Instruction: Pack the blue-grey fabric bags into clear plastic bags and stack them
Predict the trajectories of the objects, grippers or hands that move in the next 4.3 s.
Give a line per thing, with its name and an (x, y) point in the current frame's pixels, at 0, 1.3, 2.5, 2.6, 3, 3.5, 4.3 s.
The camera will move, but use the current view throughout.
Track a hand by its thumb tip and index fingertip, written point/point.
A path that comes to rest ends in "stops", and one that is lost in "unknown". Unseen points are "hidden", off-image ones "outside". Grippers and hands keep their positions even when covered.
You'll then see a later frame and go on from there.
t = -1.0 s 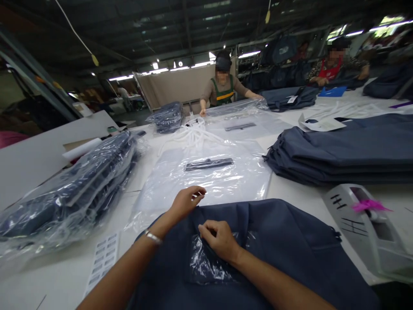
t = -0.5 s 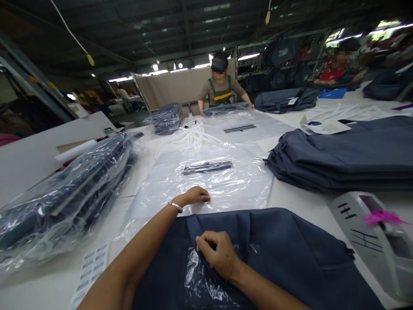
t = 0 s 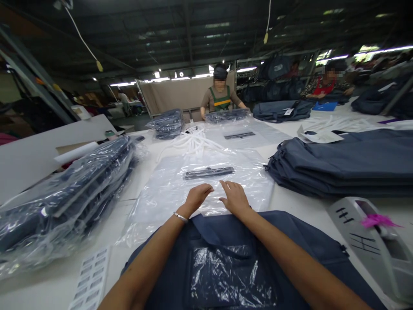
blue-grey fabric bag: (236, 280) (236, 280) (233, 282) (233, 285) (233, 287) (231, 292) (234, 293)
clear plastic bag: (201, 189) (204, 194) (205, 191) (206, 192) (207, 191) (209, 192) (207, 200)
left hand: (212, 192)/(212, 192) (155, 227)/(160, 224) (155, 223)/(159, 224) (155, 223)/(159, 226) (152, 223)/(159, 231) (140, 234)/(145, 236) (129, 251)/(137, 246)
right hand: (223, 196)/(221, 182) (296, 209)/(292, 208) (294, 203)/(292, 208) (293, 206)/(291, 213) (299, 200)/(291, 205) (319, 220)/(309, 217) (311, 220)/(302, 217)

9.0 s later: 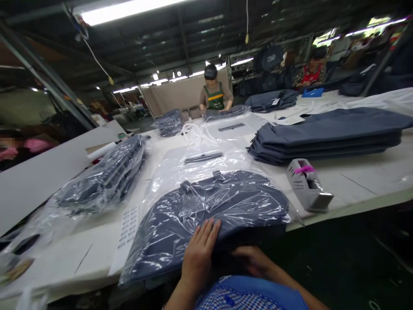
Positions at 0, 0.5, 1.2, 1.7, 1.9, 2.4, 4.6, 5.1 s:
blue-grey fabric bag: (210, 217) (207, 204) (193, 174) (191, 175) (191, 177) (196, 181) (196, 190) (193, 191)
clear plastic bag: (210, 217) (207, 205) (198, 192) (198, 193) (198, 195) (202, 196) (197, 201) (197, 199)
left hand: (201, 245)/(218, 223) (192, 231)/(208, 200) (191, 173)/(195, 158) (191, 169)/(193, 155) (192, 170)/(194, 155) (194, 178)/(196, 161) (221, 220)/(224, 197) (283, 182)/(290, 178)
right hand: (229, 253)/(221, 233) (227, 218)/(224, 212) (230, 186)/(231, 186) (227, 211)/(225, 199) unknown

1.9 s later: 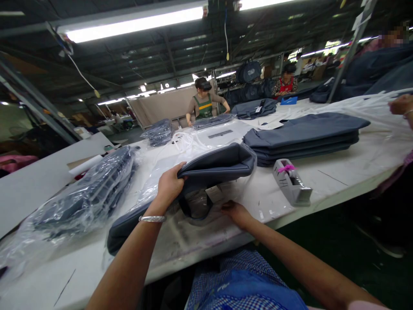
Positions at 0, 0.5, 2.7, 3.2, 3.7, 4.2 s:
blue-grey fabric bag: (184, 184) (190, 188) (189, 195) (188, 196) hidden hidden
clear plastic bag: (192, 201) (196, 203) (191, 207) (192, 204) (200, 204) (212, 204)
left hand: (185, 176)/(186, 162) (187, 184)/(188, 167) (216, 223)/(217, 199) (270, 181)/(276, 177) (289, 213)/(299, 209) (193, 240)/(188, 213)

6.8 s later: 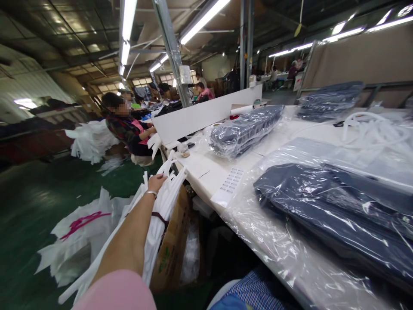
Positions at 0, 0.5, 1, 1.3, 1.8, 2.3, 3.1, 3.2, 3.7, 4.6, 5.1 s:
clear plastic bag: (336, 226) (336, 226) (336, 226) (336, 226) (336, 226) (338, 243) (371, 249) (377, 253) (393, 264) (375, 254) (364, 252)
white foam strip: (147, 196) (150, 177) (160, 167) (167, 155) (255, 130) hidden outside outside hidden (374, 267) hidden
left hand: (168, 176)/(164, 174) (169, 157)/(163, 157) (170, 153)/(166, 151) (173, 152)/(167, 148) (279, 164)/(269, 147) (352, 299)/(361, 283) outside outside outside outside outside

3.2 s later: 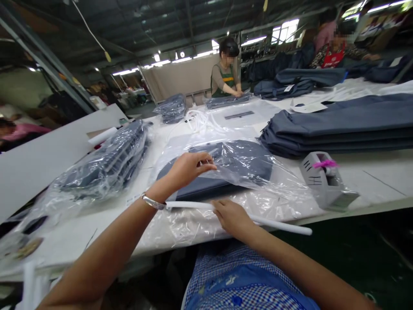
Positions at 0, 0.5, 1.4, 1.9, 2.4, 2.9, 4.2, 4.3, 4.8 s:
clear plastic bag: (218, 183) (221, 183) (216, 184) (214, 187) (215, 191) (213, 190) (208, 193) (209, 192) (210, 190)
white foam strip: (232, 213) (280, 221) (219, 190) hidden hidden hidden hidden hidden hidden
left hand: (215, 169)/(211, 167) (196, 167)/(196, 167) (210, 174)/(207, 180) (216, 188)/(218, 191) (223, 216)/(225, 216) (220, 218)/(225, 215) (178, 197)/(185, 185) (180, 201)/(190, 192) (185, 205)/(190, 197)
right hand: (214, 213)/(210, 207) (254, 215)/(245, 207) (204, 198)/(201, 197) (210, 197)/(204, 192) unknown

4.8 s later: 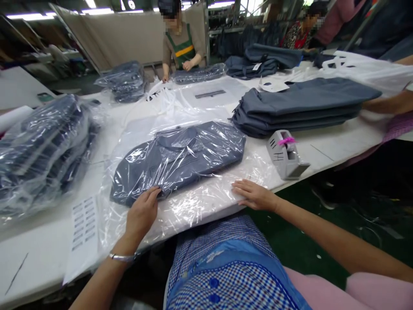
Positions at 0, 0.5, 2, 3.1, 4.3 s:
clear plastic bag: (185, 177) (184, 178) (184, 178) (184, 178) (191, 165)
left hand: (156, 199)/(161, 189) (164, 199)/(161, 191) (158, 198)/(163, 184) (150, 200)/(160, 184) (136, 226)/(141, 223)
right hand: (240, 204)/(232, 191) (241, 184)/(235, 183) (230, 167)/(220, 154) (238, 195)/(227, 183) (207, 156)/(208, 158)

